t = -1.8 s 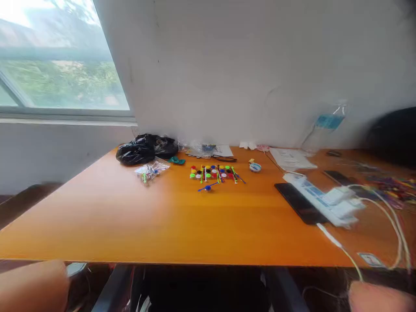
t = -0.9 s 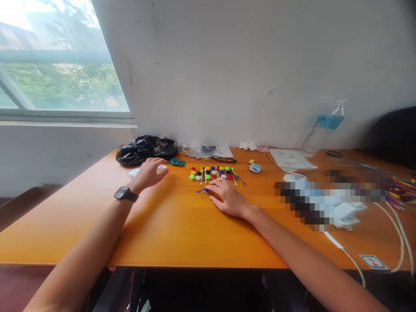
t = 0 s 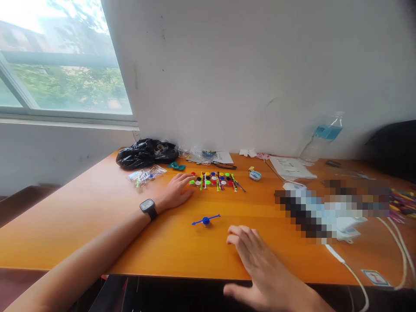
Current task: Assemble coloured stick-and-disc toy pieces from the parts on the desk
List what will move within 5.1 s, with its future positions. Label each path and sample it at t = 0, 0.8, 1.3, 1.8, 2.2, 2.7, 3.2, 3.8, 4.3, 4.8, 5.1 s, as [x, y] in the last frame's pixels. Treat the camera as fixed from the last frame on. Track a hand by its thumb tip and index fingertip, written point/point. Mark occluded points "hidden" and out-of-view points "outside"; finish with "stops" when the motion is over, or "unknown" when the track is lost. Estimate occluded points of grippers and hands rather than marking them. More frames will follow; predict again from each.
green disc: [192, 183] [191, 189] [191, 193] hidden hidden hidden [213, 202] stops
green arrow stick: [202, 182] [202, 182] [202, 187] [208, 196] [213, 198] [215, 192] [218, 194] [210, 201] stops
left hand: [193, 190]/[198, 179] [190, 188]/[196, 186] [195, 195]/[199, 197] [197, 200]/[196, 205] [207, 204]/[205, 206] [211, 204]/[217, 204] [214, 206]/[211, 200] [212, 203]/[210, 200] [211, 202]/[212, 200] [212, 201]/[211, 204] [211, 201]/[209, 205]
right hand: [228, 279]/[224, 239] [200, 193]/[198, 189] [202, 196]/[204, 202] [213, 201]/[213, 202] [220, 199]/[220, 201] [217, 194]/[215, 194] [211, 193]/[213, 198] [211, 196]/[211, 195] stops

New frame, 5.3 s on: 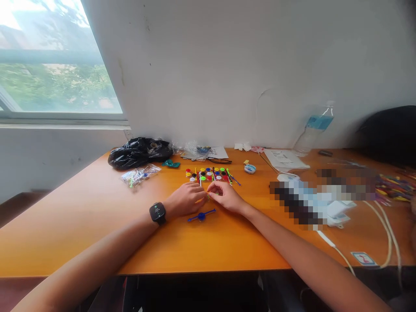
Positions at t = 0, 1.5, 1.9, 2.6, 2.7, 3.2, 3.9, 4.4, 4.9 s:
blue stick-and-disc spinner: [202, 216] [202, 216] [202, 216] [203, 216] [205, 213] [202, 206] [179, 195] [157, 197] [157, 196]
green disc: hidden [208, 199] [205, 198] [204, 198] [204, 199] [202, 201] [180, 191] hidden hidden
green arrow stick: hidden [208, 198] [207, 199] [207, 196] [206, 199] [205, 202] [185, 193] [166, 186] [165, 186]
left hand: [207, 198]/[204, 202] [207, 196]/[208, 187] [202, 191]/[206, 188] [200, 197]/[209, 199] [201, 198]/[208, 201] [207, 208]/[206, 206] [182, 194]/[180, 194] [166, 187]/[162, 184] [190, 188]/[196, 182]
right hand: [208, 194]/[208, 193] [214, 178]/[214, 187] [207, 196]/[211, 199] [208, 216]/[208, 220] [209, 213]/[210, 216] [210, 199]/[213, 200] [209, 197]/[213, 202] [208, 200]/[205, 196] [202, 201]/[197, 189]

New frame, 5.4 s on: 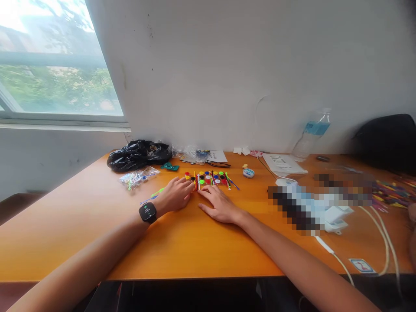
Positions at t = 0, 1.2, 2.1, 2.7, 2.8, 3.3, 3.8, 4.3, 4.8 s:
white disc: hidden [193, 199] [195, 204] [209, 209] [210, 209] [211, 209] [205, 205] stops
white arrow stick: [198, 183] [199, 186] [200, 191] [205, 193] [206, 193] [208, 193] [205, 198] [205, 200] [205, 203]
left hand: [189, 192]/[193, 192] [197, 198]/[195, 201] [190, 207]/[196, 207] [205, 211]/[210, 209] [205, 210]/[212, 206] [207, 213]/[212, 210] [204, 202]/[204, 199] [200, 202]/[206, 204] [203, 207]/[204, 208]
right hand: [200, 206]/[196, 194] [200, 204]/[196, 197] [202, 202]/[199, 199] [209, 198]/[208, 200] [210, 197]/[208, 200] [213, 193]/[212, 196] [206, 201]/[207, 200] stops

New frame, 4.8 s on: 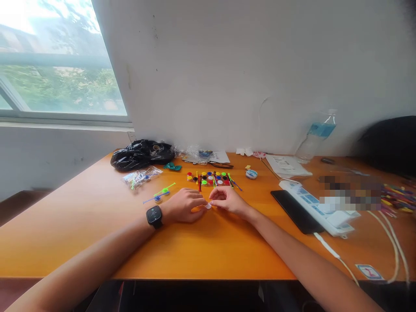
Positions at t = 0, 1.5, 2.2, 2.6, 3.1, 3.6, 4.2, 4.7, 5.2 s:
white disc: [208, 206] [165, 194] stops
white arrow stick: [208, 204] [208, 205] [211, 206] [213, 207] hidden hidden hidden hidden [166, 193]
yellow disc: [189, 179] [189, 179] [189, 179] [189, 179] [189, 179] [188, 182] [186, 187] [194, 202] [204, 217]
left hand: [206, 208]/[206, 209] [200, 192]/[205, 190] [212, 223]/[220, 211] [211, 218]/[216, 213] [188, 197]/[184, 198] [188, 187]/[194, 179] [185, 188]/[187, 190] [191, 207]/[195, 208] [197, 220]/[203, 221]
right hand: [208, 205]/[211, 200] [219, 179]/[221, 194] [216, 182]/[218, 195] [215, 183]/[219, 197] [213, 187]/[216, 196] [200, 204]/[199, 192] [193, 200]/[194, 188] [197, 198]/[196, 188] [197, 203]/[196, 187]

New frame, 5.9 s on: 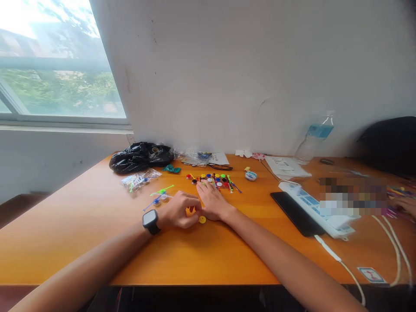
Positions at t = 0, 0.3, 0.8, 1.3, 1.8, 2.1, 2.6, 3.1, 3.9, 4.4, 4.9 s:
yellow arrow stick: [194, 179] [194, 178] [194, 179] [193, 180] [198, 173] [213, 160] [210, 184] [209, 195] [208, 208] stops
left hand: [198, 214]/[200, 217] [197, 213]/[200, 216] [198, 212]/[200, 216] [199, 212]/[199, 216] [196, 206]/[193, 213] [199, 221]/[196, 220] [204, 200]/[208, 190] [204, 200]/[210, 198] [207, 209]/[207, 212] [209, 217]/[209, 217] [209, 218]/[207, 211]
right hand: [194, 204]/[195, 188] [195, 205]/[194, 190] [194, 205]/[192, 190] [194, 205]/[193, 191] [199, 190]/[197, 178] [220, 170]/[217, 166] [219, 186]/[219, 185] [210, 200]/[211, 198] [211, 208]/[213, 210] [213, 210]/[214, 211] [211, 200]/[215, 205]

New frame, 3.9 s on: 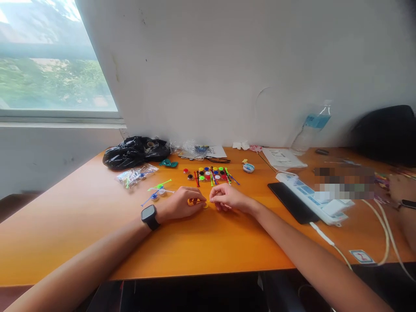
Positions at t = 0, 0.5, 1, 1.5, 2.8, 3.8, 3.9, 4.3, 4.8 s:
red arrow stick: [196, 179] [196, 179] [196, 179] [196, 179] [196, 179] [192, 188] [191, 189] [193, 186] [198, 187]
left hand: [206, 202]/[206, 205] [208, 210]/[208, 209] [208, 210]/[205, 204] [193, 181]/[197, 182] [190, 186]/[199, 186] [190, 186]/[193, 192] [190, 186]/[193, 191] [189, 186]/[196, 189] [195, 185]/[195, 189]
right hand: [210, 201]/[212, 202] [211, 203]/[213, 204] [210, 193]/[213, 197] [218, 172]/[232, 191] [215, 177]/[213, 192] [214, 178]/[213, 193] [214, 178]/[213, 193] [213, 180]/[213, 193] [212, 183]/[212, 192]

